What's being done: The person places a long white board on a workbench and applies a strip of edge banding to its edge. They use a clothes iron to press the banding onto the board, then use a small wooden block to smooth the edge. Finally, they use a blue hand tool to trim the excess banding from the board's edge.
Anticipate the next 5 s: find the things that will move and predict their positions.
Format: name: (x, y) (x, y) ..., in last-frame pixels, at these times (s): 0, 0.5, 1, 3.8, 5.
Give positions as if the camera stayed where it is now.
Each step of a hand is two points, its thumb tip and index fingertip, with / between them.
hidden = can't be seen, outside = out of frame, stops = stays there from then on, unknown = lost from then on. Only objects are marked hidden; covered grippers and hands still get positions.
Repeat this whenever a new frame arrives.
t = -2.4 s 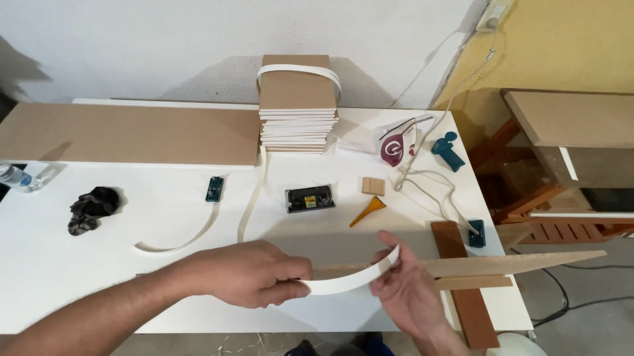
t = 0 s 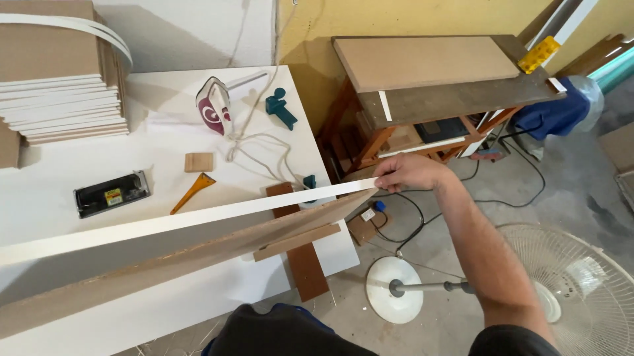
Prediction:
long white edge banding strip: (149, 227) (154, 243) (149, 252) (136, 261) (136, 261)
right hand: (376, 186)/(376, 185) (371, 184)/(371, 181) (386, 176)/(383, 173) (379, 157)/(388, 157) (227, 123)/(236, 122)

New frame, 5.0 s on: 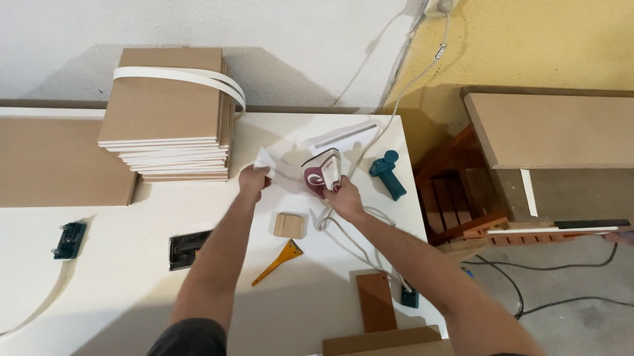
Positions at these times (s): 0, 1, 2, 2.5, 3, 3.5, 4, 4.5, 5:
white sheet of paper: (282, 170) outside outside outside outside outside outside outside outside
white and purple clothes iron: (322, 174) (377, 205) stops
left hand: (268, 167)/(257, 166) outside outside outside outside outside outside outside outside
right hand: (327, 191)/(337, 188) (411, 292)/(380, 260) outside outside outside outside (538, 351)/(535, 336) outside (481, 269)/(474, 266)

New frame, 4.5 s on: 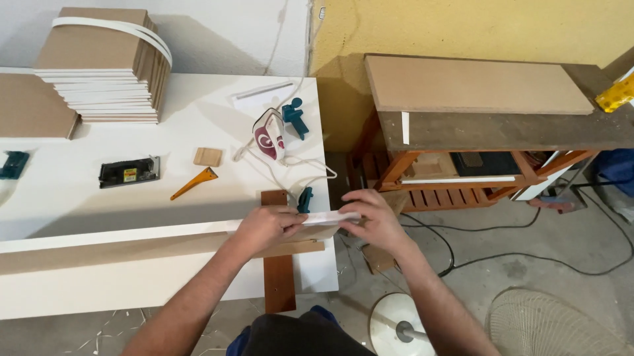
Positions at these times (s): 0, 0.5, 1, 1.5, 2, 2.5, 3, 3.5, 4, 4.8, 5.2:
white sheet of paper: (309, 219) (303, 220) (303, 221) (303, 220) (302, 216) (300, 217) (288, 219) (275, 222) (277, 222) (292, 217) (285, 218)
white and purple clothes iron: (269, 135) (269, 135) (272, 136) (306, 99) (366, 192) (356, 202) (332, 207) (294, 216) (295, 219) (327, 212) (305, 215)
left hand: (300, 225)/(307, 222) (287, 227)/(294, 226) (291, 223)/(293, 224) (288, 225)/(292, 225) (286, 224)/(280, 223) (285, 225)/(282, 223) (269, 228)/(274, 224) (241, 231)/(245, 228) (238, 230)/(243, 227) (239, 229)/(244, 224) (247, 228)/(252, 222)
right hand: (343, 218)/(341, 211) (323, 160)/(321, 162) (277, 158)/(278, 147) (310, 102)/(322, 94) (371, 193)/(383, 176) (360, 213)/(373, 192) (338, 220)/(349, 196) (303, 230)/(312, 204) (308, 234)/(315, 206) (340, 225)/(341, 202) (315, 233)/(321, 204)

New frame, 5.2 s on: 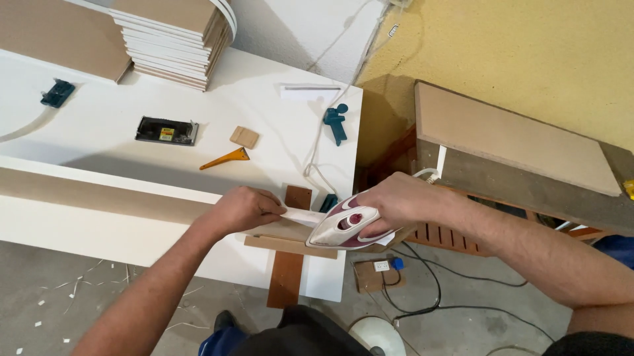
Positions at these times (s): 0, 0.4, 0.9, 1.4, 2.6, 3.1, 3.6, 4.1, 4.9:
white sheet of paper: (315, 220) (295, 214) (254, 205) (213, 197) (191, 198) (153, 189) (89, 189) (69, 183) (19, 164)
white and purple clothes iron: (351, 224) (328, 218) (282, 211) (237, 203) (243, 197) (194, 188) (120, 186) (91, 180) (29, 161)
left hand: (277, 219)/(282, 214) (255, 214)/(260, 210) (214, 206)/(219, 202) (176, 198)/(181, 194) (167, 200)/(171, 193) (128, 193)/(134, 188) (60, 192)/(67, 187) (42, 185)/(47, 180) outside
right hand: (354, 244)/(364, 217) (334, 233)/(346, 208) (290, 224)/(298, 199) (243, 214)/(258, 192) (231, 200)/(255, 183) (181, 193)/(210, 177) (105, 189)/(139, 173) (71, 185)/(110, 168) (6, 165)/(57, 150)

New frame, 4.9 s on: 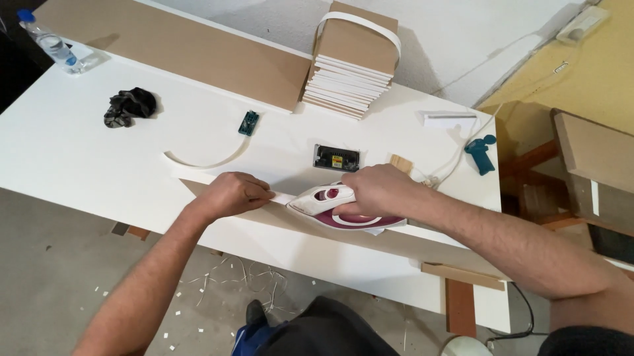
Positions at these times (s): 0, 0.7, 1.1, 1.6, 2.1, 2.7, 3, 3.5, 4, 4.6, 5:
white sheet of paper: (285, 199) (241, 187) (224, 181) (211, 172) (238, 185) (255, 197) (256, 198) (254, 196) (254, 195) (257, 199) (260, 197)
white and purple clothes iron: (343, 207) (292, 193) (270, 185) (256, 174) (250, 172) (233, 170) (210, 166) (194, 165) (194, 164) (239, 172) (203, 164)
left hand: (265, 204)/(270, 201) (223, 189)/(227, 187) (204, 183)/(209, 178) (190, 173)/(196, 169) (193, 180)/(196, 156) (207, 181)/(204, 170) (206, 177)/(205, 165) (200, 173)/(199, 160) (200, 173)/(199, 162) (206, 181)/(201, 170) (205, 177)/(204, 166)
right hand: (336, 212)/(354, 197) (281, 195)/(301, 180) (259, 186)/(281, 171) (243, 175)/(267, 161) (238, 174)/(261, 160) (218, 168)/(243, 154) (192, 166)/(219, 148) (173, 165)/(202, 147) (174, 166)/(202, 147) (222, 172)/(248, 157) (183, 162)/(208, 145)

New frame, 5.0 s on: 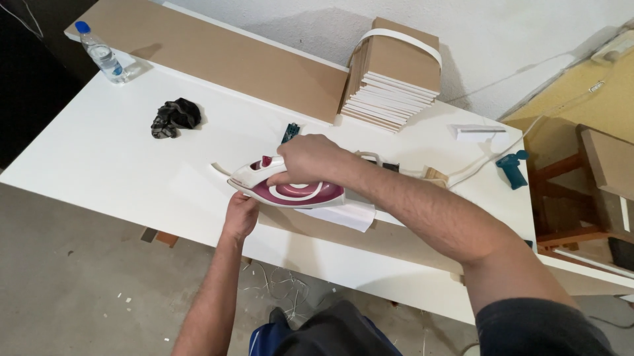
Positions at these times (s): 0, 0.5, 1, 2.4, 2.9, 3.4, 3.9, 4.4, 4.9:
white sheet of paper: (322, 213) (320, 212) (321, 212) (323, 214) (336, 221) (342, 220) (338, 222) (339, 225) (343, 224)
white and purple clothes iron: (285, 184) (271, 181) (271, 181) (280, 184) (316, 195) (330, 194) (346, 199) (352, 205) (377, 209)
left hand: (269, 192)/(267, 181) (267, 191)/(265, 180) (266, 192)/(264, 180) (333, 223)/(333, 222) (347, 227)/(348, 226) (354, 226)/(354, 225) (353, 226)/(353, 224) (354, 229)/(353, 226) (360, 228)/(359, 228)
right hand: (270, 183)/(287, 165) (254, 180)/(272, 160) (252, 178)/(271, 159) (261, 185)/(280, 164) (300, 199)/(314, 176) (320, 195)/(334, 175) (332, 196)/(347, 179) (341, 207)/(352, 186) (366, 210)/(374, 189)

